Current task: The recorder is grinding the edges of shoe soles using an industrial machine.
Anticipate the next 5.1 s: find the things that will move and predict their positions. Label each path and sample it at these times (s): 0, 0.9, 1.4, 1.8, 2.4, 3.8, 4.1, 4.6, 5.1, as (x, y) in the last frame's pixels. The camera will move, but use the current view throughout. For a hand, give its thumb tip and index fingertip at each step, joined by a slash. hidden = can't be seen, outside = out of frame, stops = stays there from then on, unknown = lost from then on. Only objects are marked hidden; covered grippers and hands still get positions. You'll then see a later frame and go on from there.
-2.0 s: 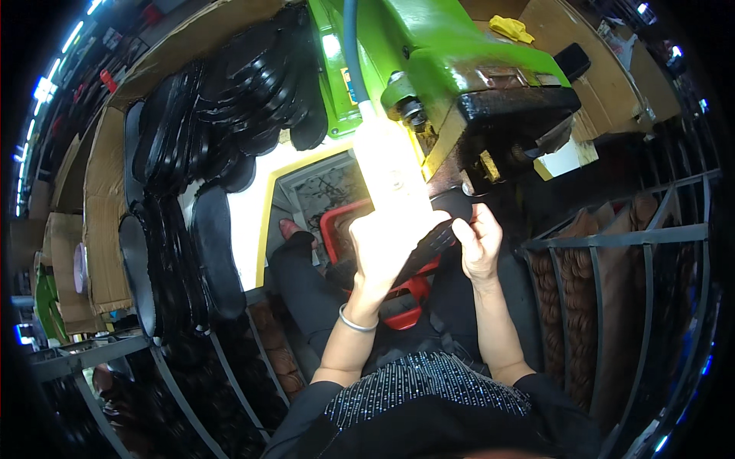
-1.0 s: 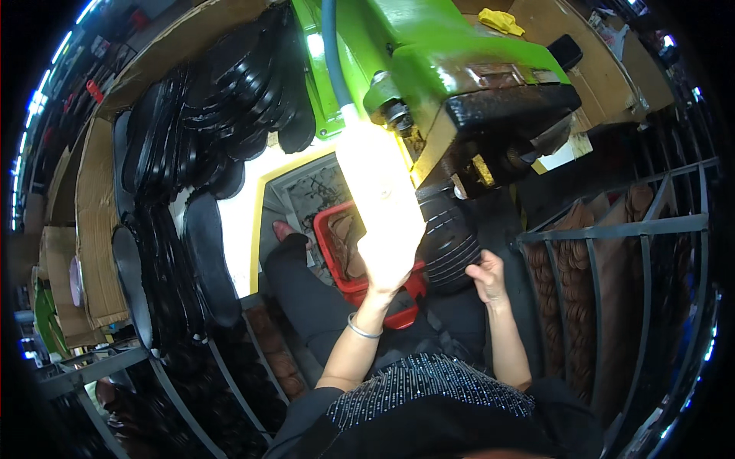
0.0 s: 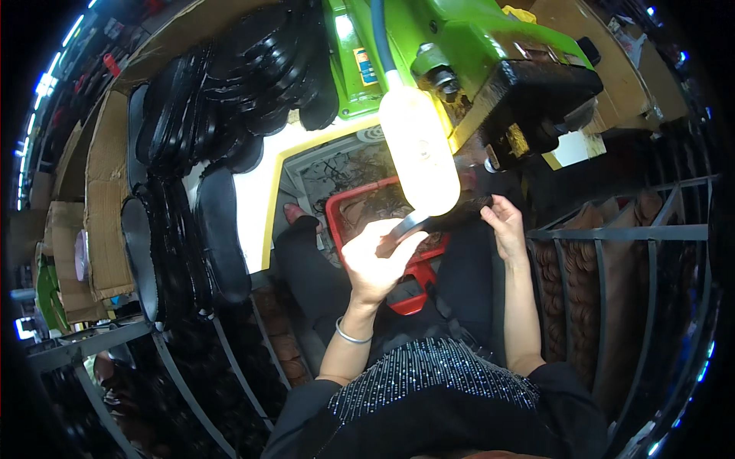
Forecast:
black shoe sole: (448, 215) (470, 233) (456, 232) (496, 232) (497, 67) hidden hidden hidden hidden
black shoe sole: (222, 235) (222, 235) (222, 235) (222, 235) (222, 235) (493, 226) (495, 196) (398, 215) (425, 212)
left hand: (419, 235)/(404, 220) (426, 208)/(414, 199) (448, 262)/(452, 240) (453, 298)/(450, 263) (244, 292)/(230, 265) (449, 209)/(435, 194) (440, 207)/(425, 194) (343, 218)/(334, 202) (385, 245)/(378, 236)
right hand: (483, 209)/(484, 198) (496, 256)/(499, 247) (498, 226)/(484, 215) (527, 257)/(528, 215) (510, 89)/(522, 80) (542, 255)/(549, 227) (562, 170)/(565, 151) (481, 180)/(484, 161) (472, 181)/(480, 161)

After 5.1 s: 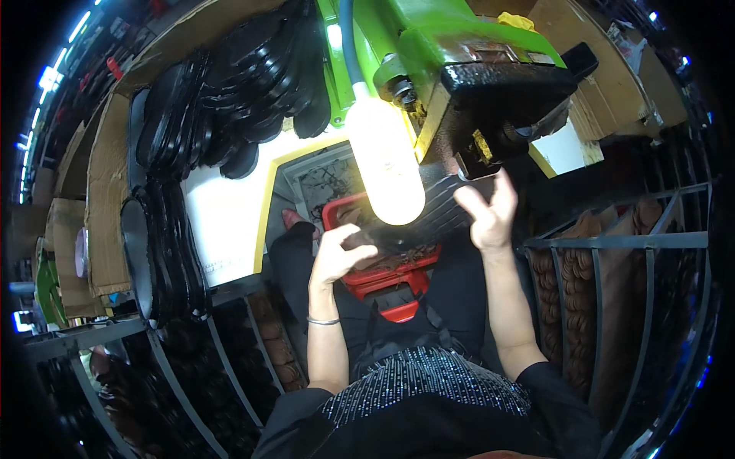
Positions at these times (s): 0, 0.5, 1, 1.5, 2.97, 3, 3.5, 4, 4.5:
black shoe sole: (416, 220) (447, 200) (391, 225) (417, 211) (413, 214) (412, 214) (409, 211) (385, 235) (440, 234)
left hand: (375, 252)/(369, 243) (407, 206)/(392, 191) (344, 241)/(329, 236) (383, 210)/(369, 201) (373, 207)/(363, 203) (369, 209)/(359, 204) (362, 202)/(353, 196) (335, 254)/(329, 252) (428, 219)/(425, 212)
right hand: (461, 189)/(470, 170) (518, 154)/(521, 138) (462, 190)/(471, 172) (499, 160)/(502, 144) (493, 164)/(494, 146) (492, 166)/(493, 149) (494, 181)/(502, 158) (427, 203)/(439, 188) (431, 267)/(430, 244)

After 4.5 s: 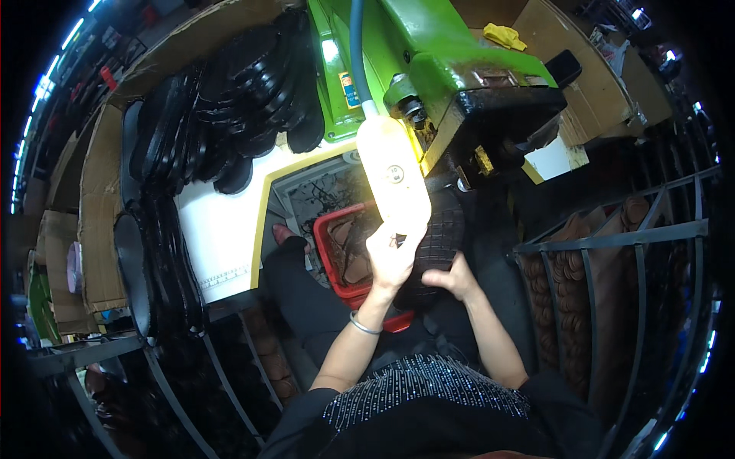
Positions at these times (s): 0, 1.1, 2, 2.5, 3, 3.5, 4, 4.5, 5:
black shoe sole: (434, 243) (375, 253) (457, 82) (466, 84) (473, 86) (479, 88) stops
black shoe sole: (132, 272) (132, 272) (132, 272) (132, 272) (144, 257) (156, 310) (437, 250) (465, 238) (430, 217)
left hand: (422, 228)/(419, 222) (320, 275)/(308, 273) (373, 260)/(367, 253) (309, 252)/(311, 249) (166, 294)/(149, 292) (167, 337)/(150, 330) (432, 236)/(418, 224) (416, 229)/(406, 220) (360, 237)/(347, 226)
right hand: (426, 276)/(424, 253) (425, 221)/(436, 206) (515, 138)/(524, 124) (446, 179)/(445, 171) (411, 245)/(410, 235) (411, 282)/(414, 257) (418, 307)/(420, 275) (497, 275)/(504, 245) (488, 206)/(497, 181)

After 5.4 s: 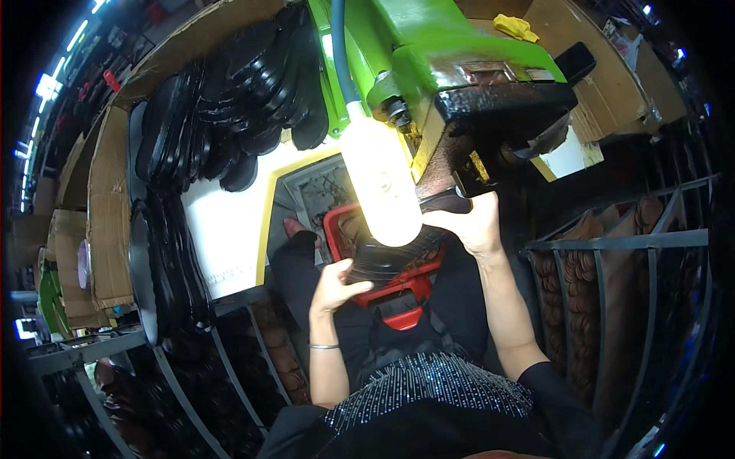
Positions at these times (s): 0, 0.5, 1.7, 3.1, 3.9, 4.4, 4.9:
black shoe sole: (404, 239) (443, 235) (383, 243) (498, 249) (489, 81) stops
black shoe sole: (142, 275) (142, 275) (142, 275) (142, 275) (146, 267) (416, 262) (454, 250)
left hand: (372, 281)/(369, 263) (428, 237)/(413, 217) (311, 253)/(304, 238) (321, 263)/(306, 251) (161, 312)/(147, 309) (407, 251)/(374, 225) (429, 227)/(416, 217)
right hand: (425, 219)/(438, 189) (460, 284)/(458, 268) (447, 211)/(455, 191) (521, 247)/(536, 228) (503, 172)/(513, 153) (419, 304)/(419, 286) (477, 298)/(476, 271)

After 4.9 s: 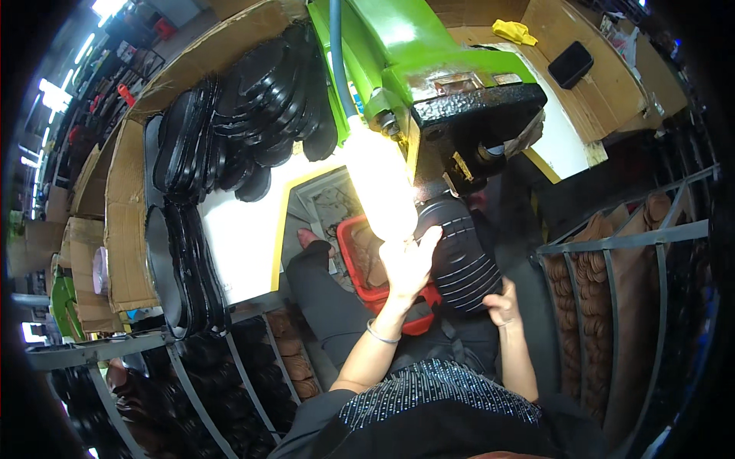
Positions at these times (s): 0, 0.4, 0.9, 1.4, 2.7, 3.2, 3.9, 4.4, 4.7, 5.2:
black shoe sole: (459, 252) (487, 214) (494, 210) (436, 221) (465, 237) (397, 242) (462, 245) (547, 114) (531, 96) hidden
black shoe sole: (164, 271) (164, 271) (164, 271) (164, 271) (164, 271) (164, 271) (164, 271) (164, 271) (164, 260) (272, 333)
left hand: (434, 231)/(422, 221) (426, 233)/(409, 212) (435, 218)/(425, 207) (377, 239)/(364, 223) (423, 239)/(405, 218) (335, 262)/(326, 248) (379, 286)/(365, 266) (192, 299)/(167, 300) (188, 304)/(178, 300) (324, 326)/(262, 324)
right hand: (485, 300)/(485, 274) (553, 194)/(559, 174) (546, 193)/(549, 178) (509, 176)/(519, 152) (519, 258)/(519, 248) (471, 205)/(477, 188) (471, 255)/(492, 229) (550, 153)/(555, 145) (516, 178)/(520, 166) (409, 299)/(417, 241)

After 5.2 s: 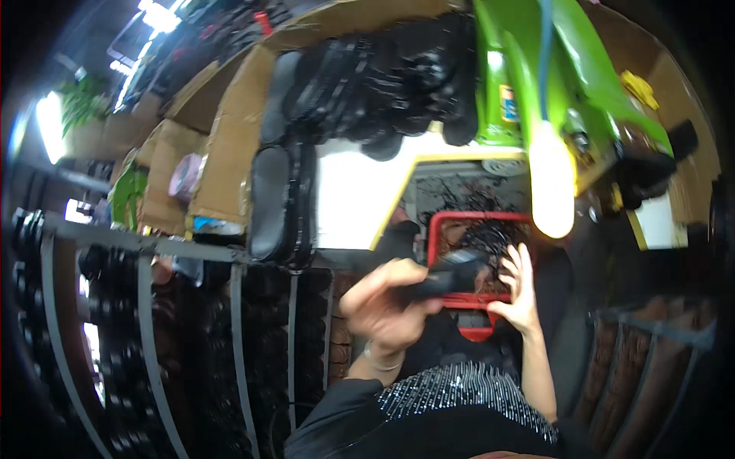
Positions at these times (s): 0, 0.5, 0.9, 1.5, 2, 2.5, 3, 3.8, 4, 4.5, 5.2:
black shoe sole: (442, 279) (543, 274) (566, 279) (528, 241) (575, 248) (506, 238) (525, 252) (564, 252) (551, 244) (512, 250) (666, 190)
left hand: (437, 296)/(384, 274) (546, 251)/(539, 241) (535, 250)/(529, 237) (485, 223)/(478, 207) (532, 235)/(525, 221) (458, 215)/(456, 199) (505, 281)/(510, 263) (525, 249)/(517, 233) (489, 242)/(481, 224) (468, 283)/(464, 274) (276, 240)/(242, 236)
right hand: (488, 304)/(514, 253) (504, 330)/(510, 315) (591, 326)/(605, 296) (602, 235)/(606, 219) (636, 220)/(642, 206) (579, 233)/(587, 222) (547, 240)/(564, 226) (614, 272)/(621, 260) (605, 242)/(609, 231) (533, 243)/(545, 233) (670, 240)/(682, 239)

